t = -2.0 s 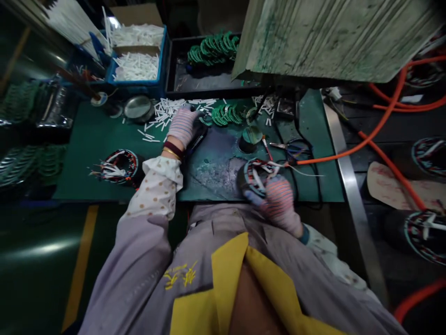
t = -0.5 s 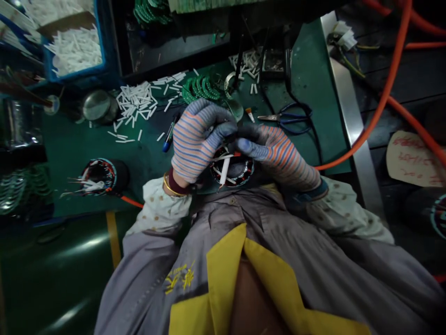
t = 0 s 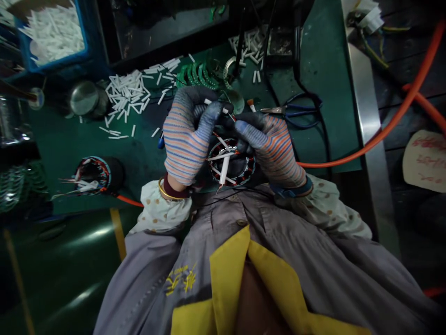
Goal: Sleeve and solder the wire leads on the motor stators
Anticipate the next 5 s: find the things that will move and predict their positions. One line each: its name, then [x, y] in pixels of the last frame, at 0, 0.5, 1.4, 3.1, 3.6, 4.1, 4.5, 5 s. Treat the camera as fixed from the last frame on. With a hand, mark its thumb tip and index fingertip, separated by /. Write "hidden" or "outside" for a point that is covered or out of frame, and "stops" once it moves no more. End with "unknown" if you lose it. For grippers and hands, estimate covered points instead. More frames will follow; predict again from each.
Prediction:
small red-handled brush: [252, 106] [252, 106] [256, 108] [262, 116] stops
black soldering iron: [298, 42] [298, 42] [298, 42] [257, 139] [264, 154] [259, 147] [257, 144] [260, 154]
short white insulating sleeve: [210, 103] [226, 111] hidden [229, 140] hidden hidden hidden [226, 143]
left hand: [222, 101]/[214, 110] [239, 107]/[228, 115] [229, 110]/[234, 99] [235, 119]/[225, 126] [230, 132]/[227, 117] [234, 127]/[227, 118] [239, 120]/[226, 121] [228, 122]/[218, 120]
right hand: [228, 113]/[227, 126] [230, 121]/[232, 139] [245, 117]/[252, 112] [246, 130]/[238, 119] [252, 169]/[243, 156] unknown

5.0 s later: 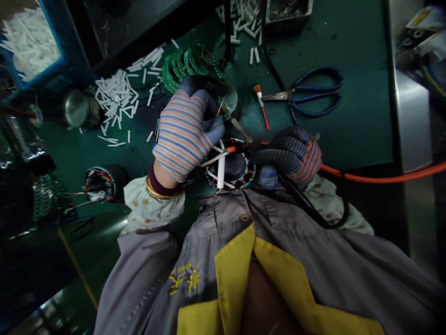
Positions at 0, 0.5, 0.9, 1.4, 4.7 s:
black soldering iron: [261, 154] [262, 153] [260, 128] [269, 136] hidden
left hand: [222, 120]/[209, 120] [223, 118]/[216, 117] [222, 115]/[217, 118] [219, 114]/[214, 116] [215, 111]/[211, 113]
right hand: [244, 162]/[246, 161] [253, 163]/[242, 157] [236, 117]/[224, 101] [239, 142]/[241, 134] unknown

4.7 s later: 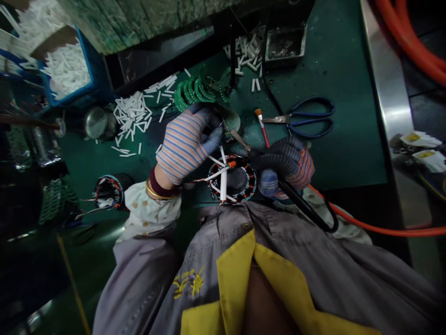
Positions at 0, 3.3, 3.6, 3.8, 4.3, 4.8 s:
blue-handled scissors: [302, 119] [297, 116] [277, 135] [263, 148] [256, 145] [274, 149]
blue and black marker pen: [169, 144] [169, 144] [169, 144] [169, 144] [169, 144] [178, 168]
short white insulating sleeve: [222, 154] [231, 156] [233, 155] [234, 155] [237, 157] [239, 156]
curved green circuit board: [226, 128] [229, 127] [222, 125] [223, 128] [219, 122] [221, 137]
left hand: [220, 131]/[217, 132] [225, 139]/[225, 140] [224, 139]/[220, 141] [225, 140]/[222, 141] [229, 147]/[224, 142] [190, 142]/[198, 136]

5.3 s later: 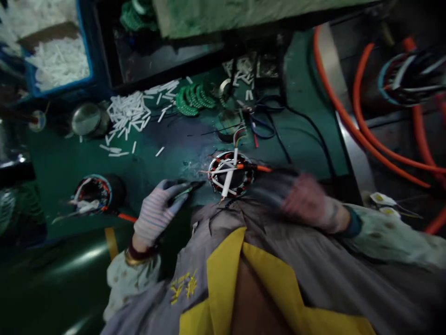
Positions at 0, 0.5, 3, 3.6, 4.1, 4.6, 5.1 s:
motor stator with orange cable: [231, 175] [353, 156] outside stops
motor stator with orange cable: hidden [443, 68] [247, 179] [247, 180] [248, 181] [237, 180] [237, 180]
blue and black marker pen: [185, 191] [162, 147] hidden hidden [155, 152] stops
left hand: [185, 191]/[188, 182] [166, 152]/[169, 156] [233, 148]/[234, 141] unknown
right hand: [262, 178]/[246, 173] [306, 178]/[318, 160] [290, 159]/[281, 154] unknown

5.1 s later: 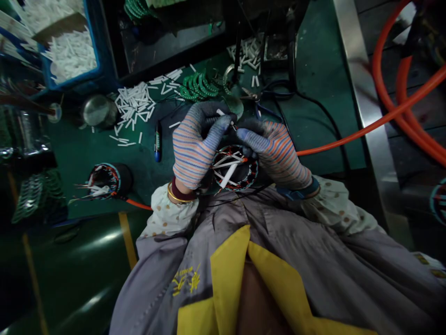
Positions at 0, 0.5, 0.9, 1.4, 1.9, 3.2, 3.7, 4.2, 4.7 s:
black soldering iron: [291, 51] [291, 51] [291, 51] [291, 51] [291, 51] [291, 51] [291, 51] [282, 96] [272, 148]
short white insulating sleeve: [222, 114] [226, 114] [225, 113] [228, 115] [244, 134] hidden hidden hidden [239, 151]
left hand: [245, 128]/[239, 117] [234, 113]/[230, 116] [234, 113]/[229, 114] [237, 115]/[231, 115] [261, 139]/[239, 137] [256, 156]/[258, 147] [239, 144]/[236, 135] [247, 133]/[244, 136] [246, 131]/[237, 138]
right hand: [226, 127]/[236, 139] [231, 130]/[244, 146] [233, 124]/[244, 146] [233, 125]/[246, 146] [240, 157]/[242, 154] [266, 124]/[259, 121] [245, 138]/[246, 130] unknown

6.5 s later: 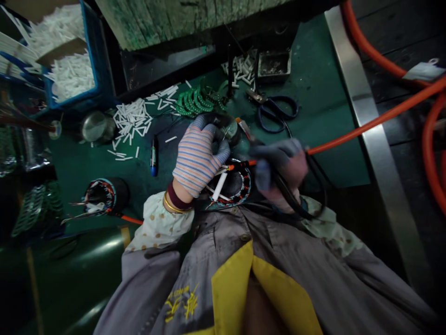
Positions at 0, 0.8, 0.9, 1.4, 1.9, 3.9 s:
black soldering iron: [265, 158] [260, 169] [259, 171] [259, 173] [249, 151] [258, 155]
left hand: [221, 143]/[218, 143] [225, 136]/[217, 141] [229, 141]/[216, 144] [225, 142]/[216, 142] [226, 138]/[217, 141] [220, 133]/[216, 136]

